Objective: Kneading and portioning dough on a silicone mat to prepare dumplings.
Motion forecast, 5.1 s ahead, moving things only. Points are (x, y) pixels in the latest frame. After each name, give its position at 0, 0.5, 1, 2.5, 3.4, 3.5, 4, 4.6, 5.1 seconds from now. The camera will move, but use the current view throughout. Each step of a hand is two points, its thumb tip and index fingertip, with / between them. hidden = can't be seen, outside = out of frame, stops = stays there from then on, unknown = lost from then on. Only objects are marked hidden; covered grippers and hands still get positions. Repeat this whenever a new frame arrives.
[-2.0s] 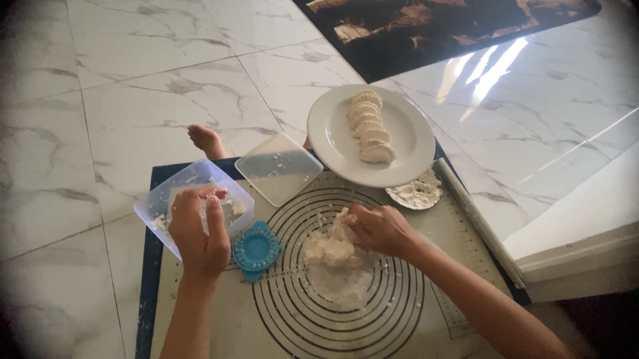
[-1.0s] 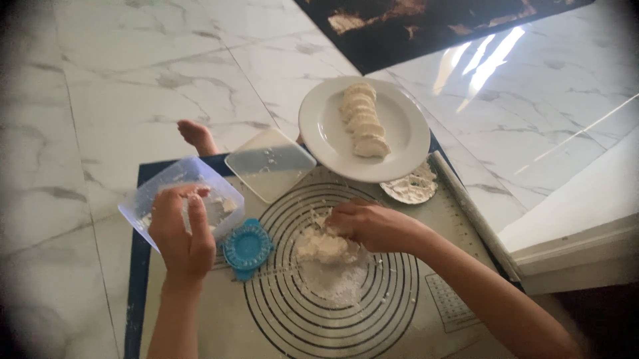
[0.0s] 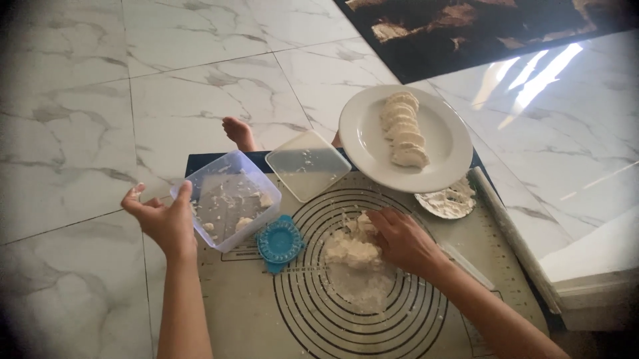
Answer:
translucent purple plastic container: (228, 199) (227, 200) (281, 209) (296, 206) (295, 212) (295, 213) (292, 213) (302, 229) (295, 216)
lump of dough scraps: (354, 245) (362, 245) (395, 241) stops
left hand: (184, 185)/(143, 187) (185, 201)/(138, 178) (227, 222)/(185, 190) (257, 241)/(226, 256) (267, 257)/(253, 280) (274, 256)/(256, 285) (269, 256)/(251, 290) (306, 285)/(277, 307) (277, 256)/(256, 289)
right hand: (375, 232)/(367, 216) (394, 248)/(374, 227) (341, 245)/(329, 228) (288, 245)/(314, 199) (288, 244)/(312, 213) (289, 246)/(310, 213) (288, 242)/(311, 212) (282, 246)/(291, 231) (305, 234)/(304, 216)

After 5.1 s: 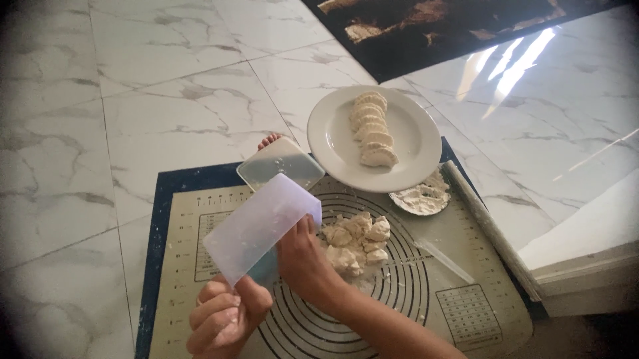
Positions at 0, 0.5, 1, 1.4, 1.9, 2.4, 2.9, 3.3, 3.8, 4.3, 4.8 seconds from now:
translucent purple plastic container: (263, 229) (253, 228) (257, 230) (259, 235) (270, 240) (267, 239) (227, 226) (261, 228) (278, 236) (275, 235) (277, 243)
left hand: (248, 272)/(222, 308) (225, 275)/(208, 308) (223, 278)/(205, 309) (253, 288)/(229, 329) (268, 294)/(248, 326) (255, 288)/(240, 325) (203, 287)/(194, 328) (231, 275)/(216, 313) (255, 282)/(230, 318) (262, 283)/(239, 318) (272, 295)/(253, 329)
right hand: (280, 245)/(278, 226) (339, 261)/(329, 247) (319, 253)/(319, 241) (273, 261)/(275, 238) (281, 262)/(279, 258) (289, 263)/(278, 256) (326, 244)/(324, 243) (285, 244)/(290, 237) (292, 242)/(297, 238) (281, 256)/(289, 245) (292, 246)/(293, 251)

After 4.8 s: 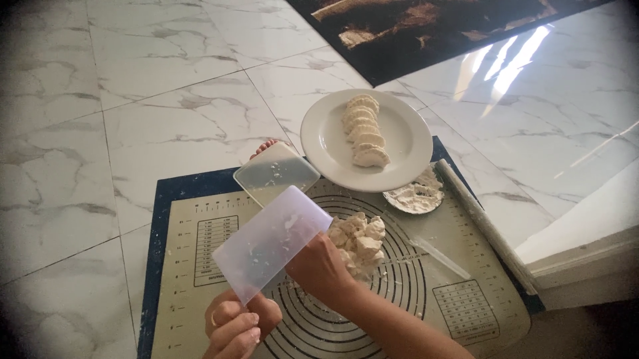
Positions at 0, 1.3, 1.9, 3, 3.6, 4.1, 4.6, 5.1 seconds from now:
translucent purple plastic container: (271, 241) (248, 232) (178, 218) stops
lump of dough scraps: (356, 242) (356, 242) (356, 242) (308, 248) (290, 231) (299, 216) (307, 216) (309, 214)
left hand: (265, 291)/(246, 323) (206, 278)/(184, 305) (125, 271)/(89, 261) (207, 231)/(189, 222) (293, 266)/(292, 255) (291, 261)/(295, 259) (290, 253)/(286, 252) (298, 258)/(294, 258)
right hand: (286, 245)/(287, 249) (303, 256)/(292, 252) (338, 243)/(331, 233) (295, 263)/(296, 254) (304, 272)/(307, 258) (307, 267)/(307, 255) (313, 267)/(307, 254) (313, 266)/(309, 253)

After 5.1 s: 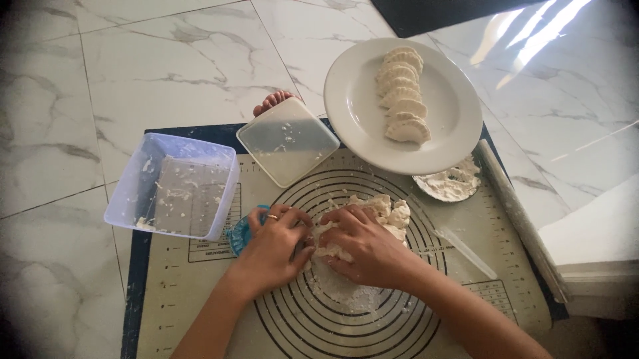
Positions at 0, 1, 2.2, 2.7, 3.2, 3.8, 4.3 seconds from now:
left hand: (312, 248)/(306, 246) (299, 217)/(293, 215) (308, 224)/(307, 213) (323, 239)/(316, 217) (333, 253)/(341, 218) (353, 276)/(341, 209) (356, 260)/(352, 209)
right hand: (329, 261)/(326, 245) (323, 268)/(310, 242) (342, 222)/(349, 231) (371, 214)/(373, 226) (369, 228)/(359, 224) (377, 275)/(357, 189) (368, 250)/(361, 204)

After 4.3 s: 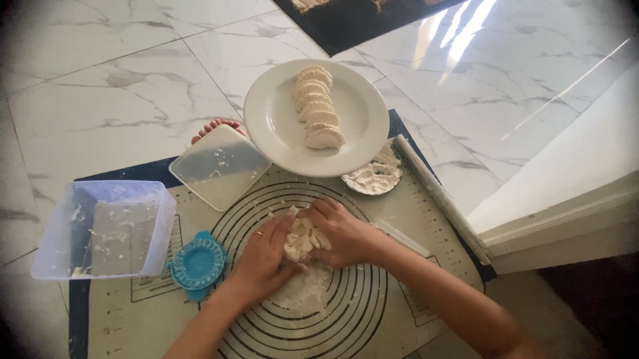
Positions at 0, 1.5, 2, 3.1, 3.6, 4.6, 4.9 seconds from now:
lump of dough scraps: (305, 237) (303, 223) (309, 227) (297, 217) (294, 214) (298, 225) (313, 231)
left hand: (304, 267)/(293, 218) (291, 228)/(285, 215) (304, 242)/(295, 211) (301, 222)/(289, 209) (295, 221)/(288, 210) (292, 231)/(282, 209) (300, 243)/(271, 215)
right hand: (314, 255)/(301, 212) (321, 240)/(308, 213) (333, 255)/(308, 211) (305, 227)/(305, 200) (305, 221)/(305, 201) (327, 265)/(302, 229) (346, 269)/(315, 214)

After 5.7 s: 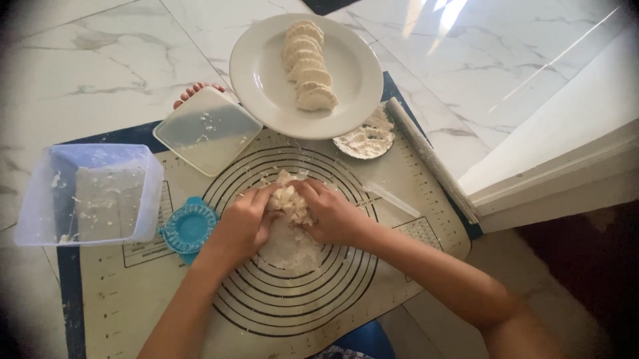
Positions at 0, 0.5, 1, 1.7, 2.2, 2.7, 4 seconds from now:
lump of dough scraps: (291, 200) (285, 194) (284, 186) (271, 210) (276, 204) (288, 170) (267, 225)
left hand: (281, 213)/(278, 184) (275, 199)/(271, 185) (275, 190)/(268, 177) (212, 184)/(226, 191) (204, 191)/(218, 182) (209, 192)/(222, 181) (196, 193)/(201, 174)
right hand: (303, 226)/(290, 183) (298, 208)/(289, 178) (290, 202)/(294, 183) (254, 257)/(247, 185) (255, 218)/(249, 191) (280, 186)/(283, 165) (274, 239)/(247, 238)

